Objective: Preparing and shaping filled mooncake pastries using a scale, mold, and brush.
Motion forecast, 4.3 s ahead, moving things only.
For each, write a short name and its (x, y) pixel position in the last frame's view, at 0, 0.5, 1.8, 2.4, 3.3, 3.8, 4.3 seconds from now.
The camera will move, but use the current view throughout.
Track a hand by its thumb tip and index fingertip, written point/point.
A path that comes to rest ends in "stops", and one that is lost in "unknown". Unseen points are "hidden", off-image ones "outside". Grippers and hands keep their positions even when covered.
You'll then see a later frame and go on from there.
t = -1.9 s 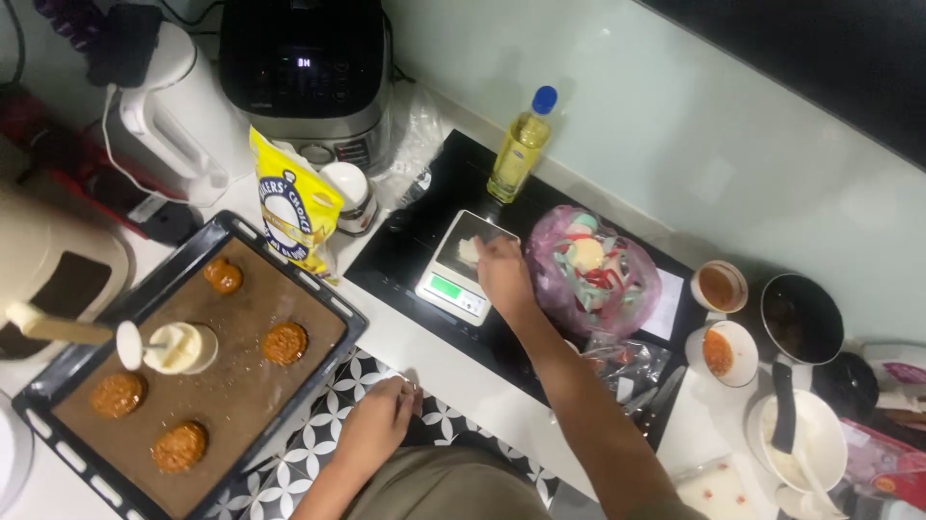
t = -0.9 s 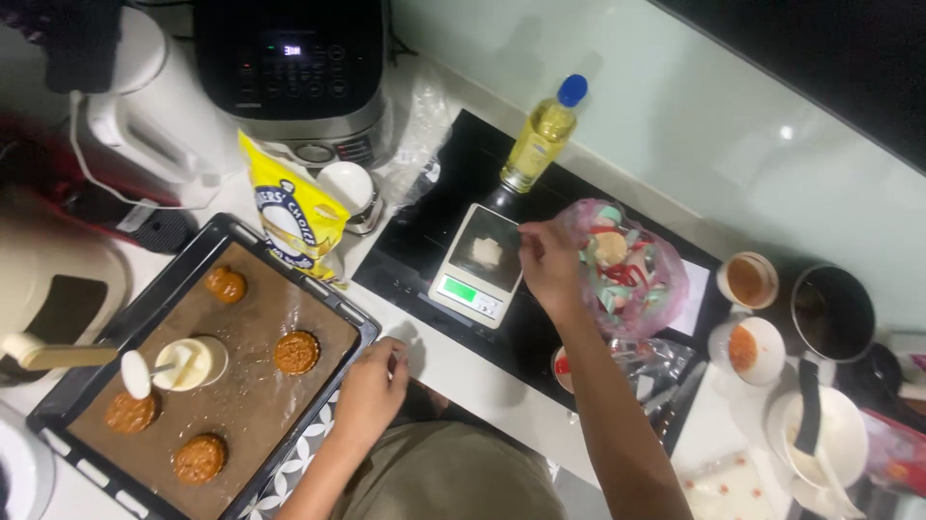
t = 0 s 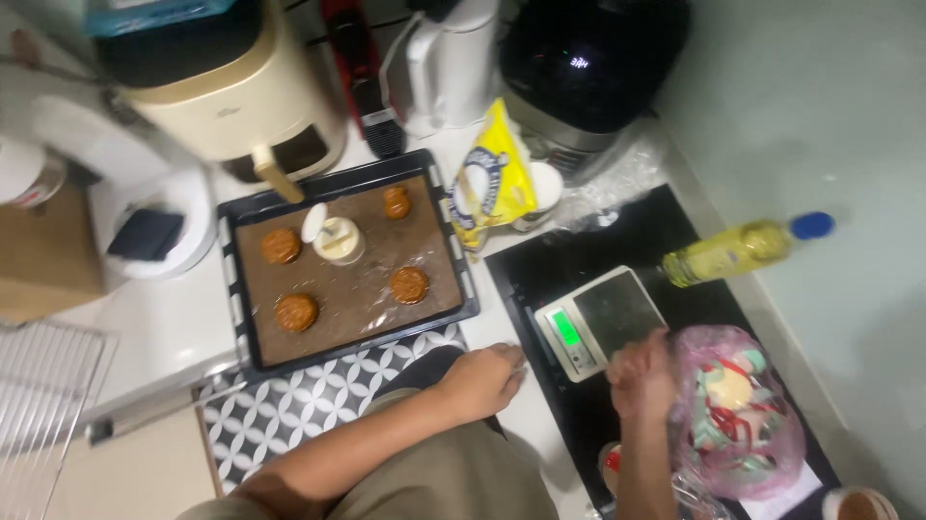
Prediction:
white dough piece: (628, 336) (630, 370) hidden hidden hidden (525, 299) hidden
left hand: (519, 376)/(515, 368) (548, 359)/(548, 352) (615, 304)/(573, 314) (597, 305)/(558, 306) (575, 288)/(539, 297) (534, 279)/(534, 293) (519, 269)/(481, 297)
right hand: (660, 333)/(649, 369) (659, 337)/(626, 347) (680, 468)/(703, 443) (644, 467)/(687, 459) (666, 463)/(674, 466) (611, 309)/(628, 298) (602, 307)/(615, 305)

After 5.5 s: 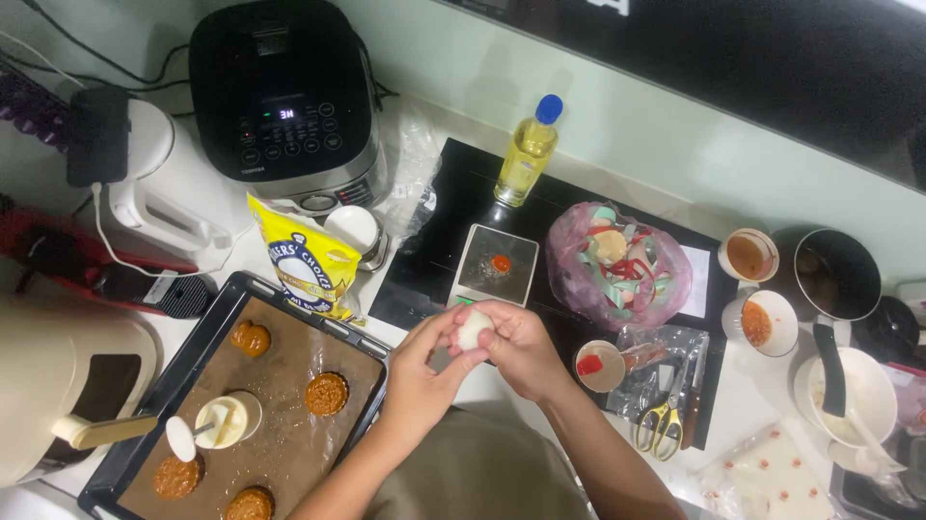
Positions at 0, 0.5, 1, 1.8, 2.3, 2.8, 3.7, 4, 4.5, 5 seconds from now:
white dough piece: (473, 331) (469, 323) (463, 335) (473, 324) (480, 320) (482, 323) (513, 316) (540, 317) (558, 293) (542, 297)
orange salted egg yolk: (499, 263) (499, 263) (499, 263) (499, 263) (499, 263) (499, 263) (499, 263) (499, 263) (503, 244) (532, 306)
left hand: (481, 353)/(462, 306) (473, 344)/(453, 308) (461, 341)/(461, 328) (469, 335)/(461, 299) (469, 319)/(473, 303) (493, 321)/(490, 303) (504, 324)/(507, 320) (498, 280)/(494, 266) (503, 256)/(503, 237) (531, 329)/(528, 293)
right hand: (479, 332)/(459, 318) (483, 326)/(466, 307) (470, 337)/(453, 318) (488, 324)/(470, 302) (490, 323)/(483, 294) (501, 307)/(491, 285) (518, 311)/(519, 274) (543, 318)/(536, 304) (563, 294)/(550, 279) (531, 315)/(525, 281)

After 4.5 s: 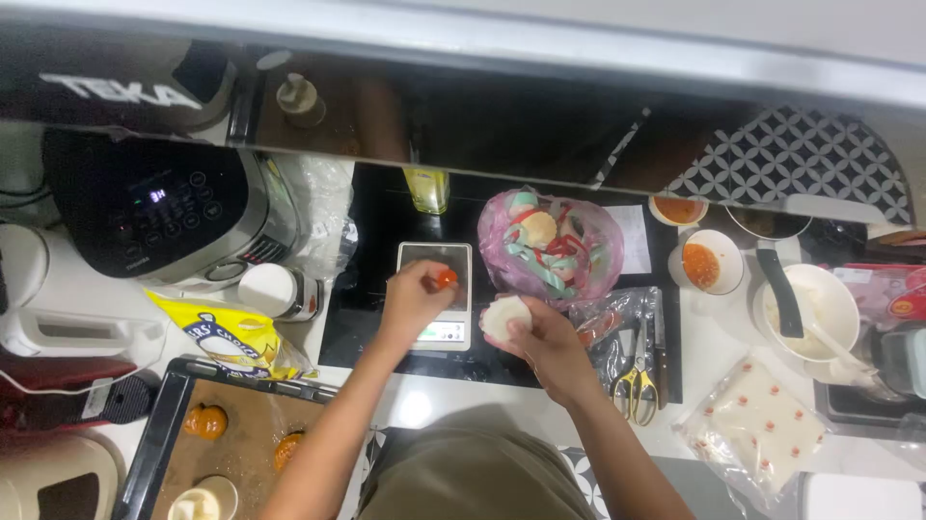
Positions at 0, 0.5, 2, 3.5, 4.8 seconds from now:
white dough piece: (505, 319) (478, 340) (416, 430) (417, 450) (417, 446)
orange salted egg yolk: (446, 277) (472, 351) hidden (418, 452) (419, 445)
left hand: (448, 291)/(444, 271) (474, 376)/(459, 345) (455, 413)/(434, 392) (455, 436)/(447, 412) (458, 434)/(446, 425)
right hand: (509, 320)/(496, 305) (474, 360)/(462, 324) (431, 430)/(424, 388) (421, 454)/(418, 393) (435, 442)/(427, 402)

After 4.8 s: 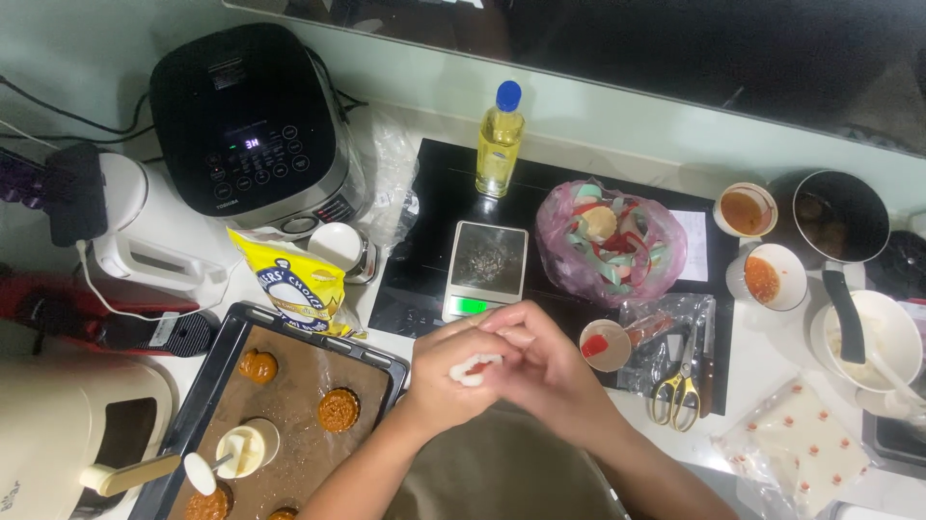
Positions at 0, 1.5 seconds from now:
white dough piece: (473, 370) (500, 342)
right hand: (492, 368)/(488, 331) (521, 360)/(507, 339)

